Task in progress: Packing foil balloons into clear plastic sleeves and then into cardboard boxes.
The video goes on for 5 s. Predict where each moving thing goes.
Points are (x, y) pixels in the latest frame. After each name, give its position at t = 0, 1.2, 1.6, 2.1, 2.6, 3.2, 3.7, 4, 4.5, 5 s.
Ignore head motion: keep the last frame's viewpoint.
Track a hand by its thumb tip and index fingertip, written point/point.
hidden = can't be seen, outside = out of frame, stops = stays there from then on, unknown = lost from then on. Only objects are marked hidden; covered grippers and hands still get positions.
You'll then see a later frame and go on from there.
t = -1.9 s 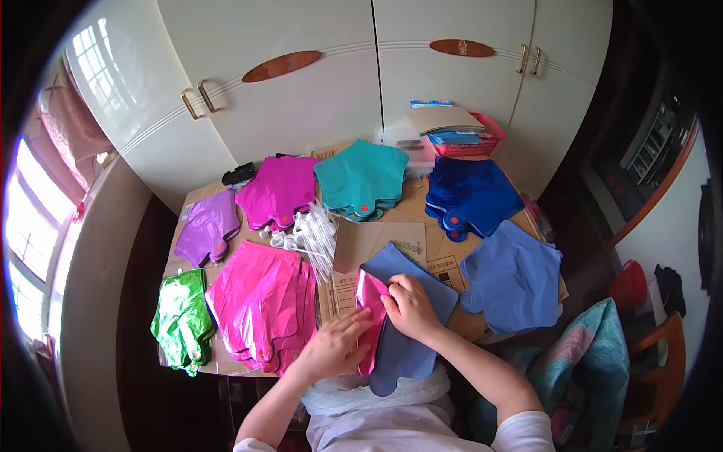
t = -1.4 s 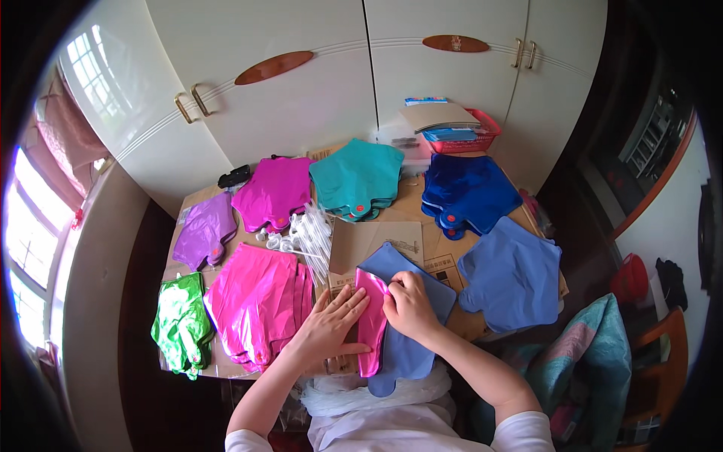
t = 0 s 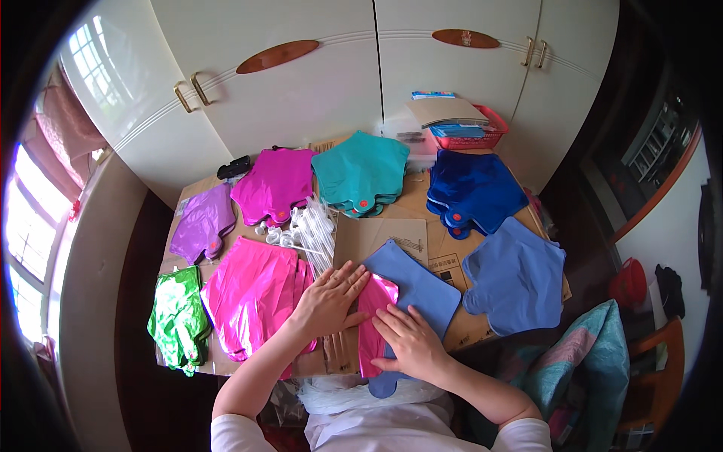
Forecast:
pink and blue foil balloon bundle: (401, 316) (398, 297) (394, 300) (387, 295) (384, 295) (386, 297) (388, 297) (392, 298) (399, 300) (396, 302)
left hand: (368, 316)/(365, 270) (383, 346)/(382, 281) (386, 347)/(387, 283) (380, 307)/(370, 287) (362, 287)/(354, 284) (381, 296)/(383, 281) (392, 292)/(391, 253) stops
right hand: (375, 359)/(380, 319) (415, 261)/(419, 251) (420, 304)/(428, 288) (395, 313)/(396, 289) (386, 319)/(388, 298) (391, 320)/(390, 303) (390, 324)/(386, 302) (407, 344)/(413, 319) (427, 309)/(422, 301) (412, 288)/(407, 279)

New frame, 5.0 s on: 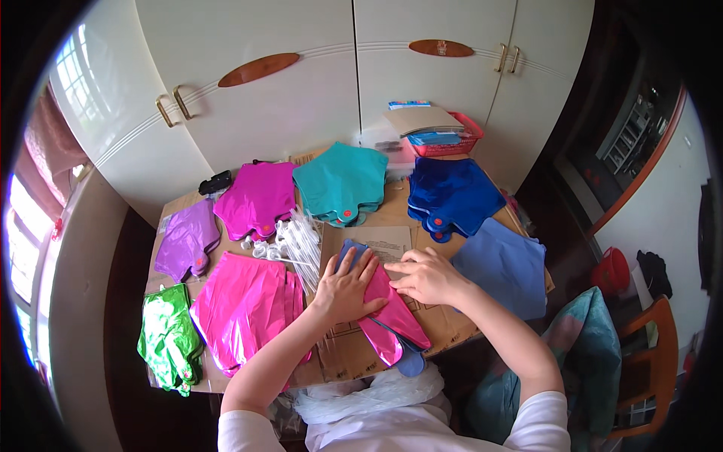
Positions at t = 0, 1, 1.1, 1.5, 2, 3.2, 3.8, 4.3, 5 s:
pink and blue foil balloon bundle: (386, 306) (388, 307) (385, 306) (382, 305) (373, 302) (379, 304) (381, 309) (387, 327) (374, 301)
left hand: (384, 299)/(374, 256) (387, 300)/(376, 255) (384, 300)/(373, 255) (377, 298)/(372, 258) (393, 369)/(377, 306) (369, 315)/(351, 311) (369, 317)/(363, 308) (361, 323)/(364, 314) (364, 309)/(347, 305)
right hand: (401, 292)/(395, 283) (415, 346)/(408, 335) (394, 337)/(391, 325) (384, 341)/(383, 324) (386, 340)/(391, 326) (386, 342)/(389, 317) stops

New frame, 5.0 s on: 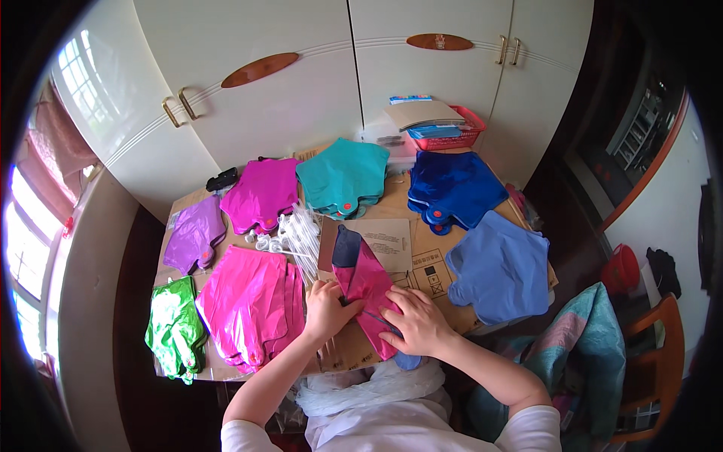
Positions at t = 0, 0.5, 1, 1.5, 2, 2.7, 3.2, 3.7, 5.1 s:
pink and blue foil balloon bundle: (372, 294) (373, 296) (389, 321) (391, 324) (392, 326) (396, 331) (396, 331) (395, 332) (382, 311)
left hand: (362, 302)/(346, 298) (358, 306)/(348, 302) (357, 319)/(364, 313) (354, 323)/(373, 308) (357, 325)/(375, 311) (355, 327)/(376, 312) (362, 338)/(371, 314) (363, 349)/(371, 320) (359, 319)/(364, 323)
right hand: (384, 333)/(388, 311) (385, 333)/(387, 310) (385, 336)/(388, 316) (394, 337)/(388, 306) (401, 327)/(392, 299) (399, 301)/(389, 295) (411, 320)/(394, 312) (412, 324)/(400, 316) (402, 304)/(405, 293)

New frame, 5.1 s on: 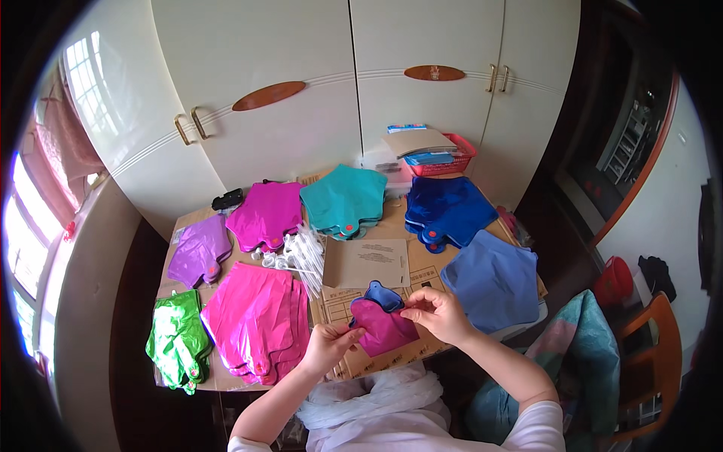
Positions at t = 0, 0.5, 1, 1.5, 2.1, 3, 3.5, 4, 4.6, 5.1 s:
left hand: (362, 329)/(366, 333) (363, 332)/(365, 337) (365, 330)/(367, 334) (366, 323)/(370, 325) (365, 322)/(368, 325) (365, 322)/(355, 317) (365, 331)/(366, 327) (362, 348)/(364, 338) (367, 350)/(366, 343) (367, 354)/(368, 342)
right hand: (402, 313)/(404, 304) (399, 326)/(399, 318) (400, 319)/(395, 312) (399, 305)/(402, 297) (397, 299)/(397, 297) (392, 293)/(388, 293) (390, 307)/(383, 297) (391, 311)/(388, 306) (398, 327)/(388, 305) (393, 356)/(378, 318)

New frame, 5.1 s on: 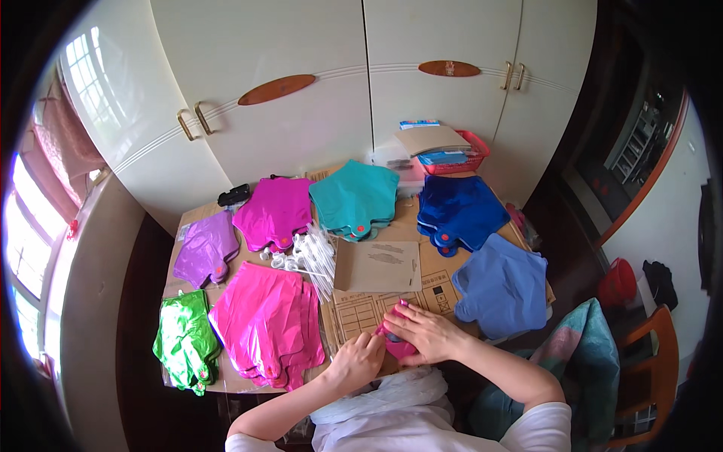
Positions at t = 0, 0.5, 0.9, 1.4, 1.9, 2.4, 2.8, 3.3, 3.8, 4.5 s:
pink and blue foil balloon bundle: (399, 337) (407, 355) (414, 329) (403, 325) (410, 317) (381, 343) (377, 348) stops
cardboard backing card with blue header: (377, 266) (378, 265) (390, 264) (379, 301) (383, 308) (385, 341) (385, 342) (389, 342) (388, 343) (396, 342)
left hand: (377, 357)/(378, 344) (344, 278)/(336, 276) (346, 273)/(342, 279) (343, 326)/(340, 328) (344, 300)/(337, 316) (357, 363)/(350, 368) (370, 388)/(354, 364) (373, 377)/(364, 322) (373, 380)/(365, 322) (369, 394)/(360, 364)
right hand: (402, 359)/(390, 321) (414, 364)/(400, 349) (416, 333)/(412, 318) (403, 322)/(397, 320) (412, 313)/(409, 303) (385, 341)/(384, 320) (381, 345)/(386, 326) (382, 344)/(382, 322) (383, 349)/(387, 315) (380, 348)/(380, 313)

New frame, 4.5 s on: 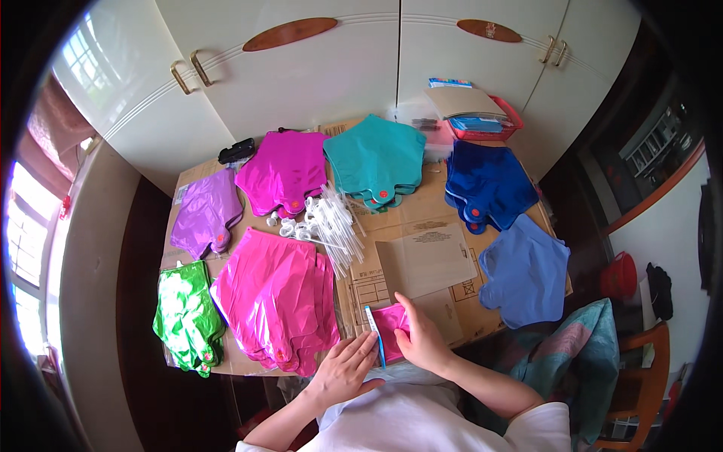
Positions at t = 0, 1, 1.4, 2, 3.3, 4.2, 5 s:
pink and blue foil balloon bundle: (392, 332) (400, 328) (400, 328) (394, 332) (395, 330) (402, 327) (406, 327)
left hand: (382, 379)/(375, 346) (385, 382)/(393, 345) (374, 363)/(389, 351) (369, 372)/(377, 359) (361, 373)/(358, 350) (379, 370)/(385, 345) (377, 346)/(390, 337)
right hand: (397, 330)/(400, 293) (400, 357)/(397, 309) (401, 355)/(393, 315) (398, 356)/(391, 315) (387, 352)/(375, 325) (407, 336)/(389, 307) (409, 331)/(401, 310)

